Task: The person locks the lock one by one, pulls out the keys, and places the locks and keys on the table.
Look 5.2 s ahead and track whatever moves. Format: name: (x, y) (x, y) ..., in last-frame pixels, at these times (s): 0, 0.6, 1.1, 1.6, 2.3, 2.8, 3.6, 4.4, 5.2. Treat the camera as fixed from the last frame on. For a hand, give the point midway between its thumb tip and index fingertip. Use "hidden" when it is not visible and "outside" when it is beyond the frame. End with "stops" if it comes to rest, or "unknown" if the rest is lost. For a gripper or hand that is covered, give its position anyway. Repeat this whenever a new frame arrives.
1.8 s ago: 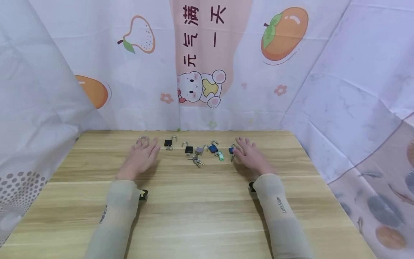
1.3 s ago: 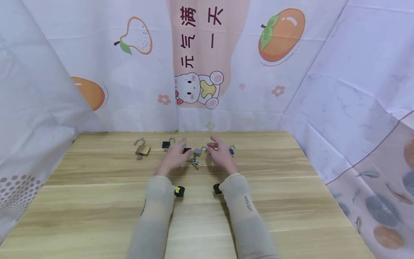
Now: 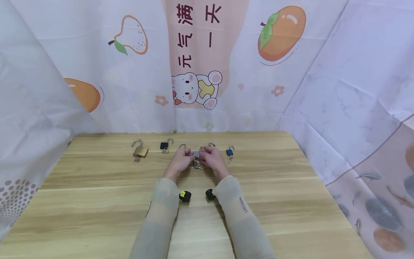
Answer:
silver padlock: (197, 155) (197, 155) (197, 154) (197, 153) (197, 152) (196, 150) (192, 147) stops
left hand: (196, 153) (204, 158) (202, 156) (200, 154) (202, 154) (201, 153) (197, 147) (199, 154) (197, 156)
right hand: (205, 150) (203, 150) (203, 148) (203, 149) (201, 142) (200, 143) stops

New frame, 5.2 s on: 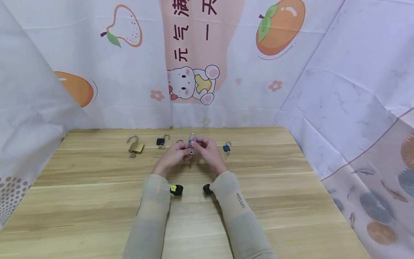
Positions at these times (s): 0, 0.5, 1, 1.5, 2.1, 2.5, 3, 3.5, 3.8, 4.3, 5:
silver padlock: (192, 142) (207, 132) (203, 133) (190, 140) (188, 142) (187, 143) (183, 148) (170, 151) stops
bunch of silver keys: (191, 158) (190, 164) (183, 170) (169, 171) stops
left hand: (194, 152) (196, 158) (190, 159) (174, 162) (172, 163) (171, 160) (176, 154) (170, 151) stops
right hand: (194, 141) (207, 132) (205, 133) (194, 139) (191, 142) (190, 142) (186, 147) (175, 150) stops

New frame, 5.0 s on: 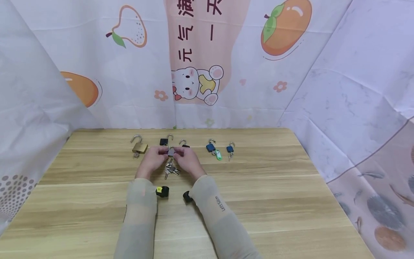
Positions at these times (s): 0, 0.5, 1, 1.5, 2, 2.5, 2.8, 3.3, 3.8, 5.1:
black padlock: (164, 142) (164, 142) (164, 142) (164, 142) (162, 144) (162, 141) (171, 140) (183, 142) (197, 144) (200, 147)
small key on a ring: (164, 148) (164, 148) (164, 148) (164, 147) hidden hidden hidden hidden hidden (201, 155)
left hand: (170, 152) (164, 144) (161, 142) (162, 141) (160, 142) (162, 141) (171, 141) (185, 145) (199, 146) (205, 151)
right hand: (176, 152) (183, 143) (181, 135) (174, 138) (171, 141) (172, 141) (180, 142) (195, 142) (211, 135) (204, 136)

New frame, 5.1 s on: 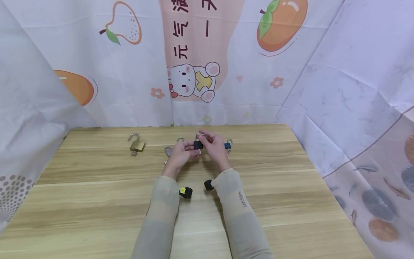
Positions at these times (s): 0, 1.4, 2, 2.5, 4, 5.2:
black padlock: (198, 145) (200, 140) (198, 141) (198, 141) (192, 137) (195, 137)
small key on a ring: (199, 153) hidden (196, 150) hidden (192, 144) (195, 145)
left hand: (202, 148) (202, 142) (200, 143) (200, 144) (196, 141) (197, 142)

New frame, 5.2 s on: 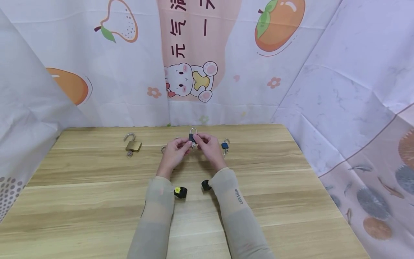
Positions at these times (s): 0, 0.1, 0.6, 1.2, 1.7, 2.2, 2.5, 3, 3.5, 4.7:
black padlock: (193, 137) (193, 137) (193, 138) (193, 138) (201, 132) (198, 134) (198, 135) (197, 137) (195, 143) (196, 151)
small key on a ring: (193, 145) (193, 145) (194, 146) (195, 147) (196, 148) (198, 158) (197, 162) stops
left hand: (194, 142) (194, 142) (195, 144) (197, 147) (199, 149) (201, 163) (199, 166) (199, 166) (195, 146) (198, 154)
right hand: (196, 136) (196, 136) (197, 137) (196, 137) (205, 132) (203, 134) (202, 134) (201, 136) (199, 141) (201, 149)

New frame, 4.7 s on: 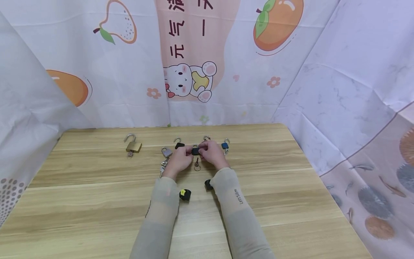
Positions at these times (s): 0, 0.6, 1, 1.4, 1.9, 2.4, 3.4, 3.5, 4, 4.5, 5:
left hand: (198, 154) (193, 148) (186, 142) (181, 142) (179, 142) (179, 143) (179, 144) (179, 145) (180, 143) stops
right hand: (201, 149) (202, 144) (192, 142) (189, 143) (188, 144) (187, 145) (188, 146) (188, 146) (189, 142) (190, 141) (192, 139)

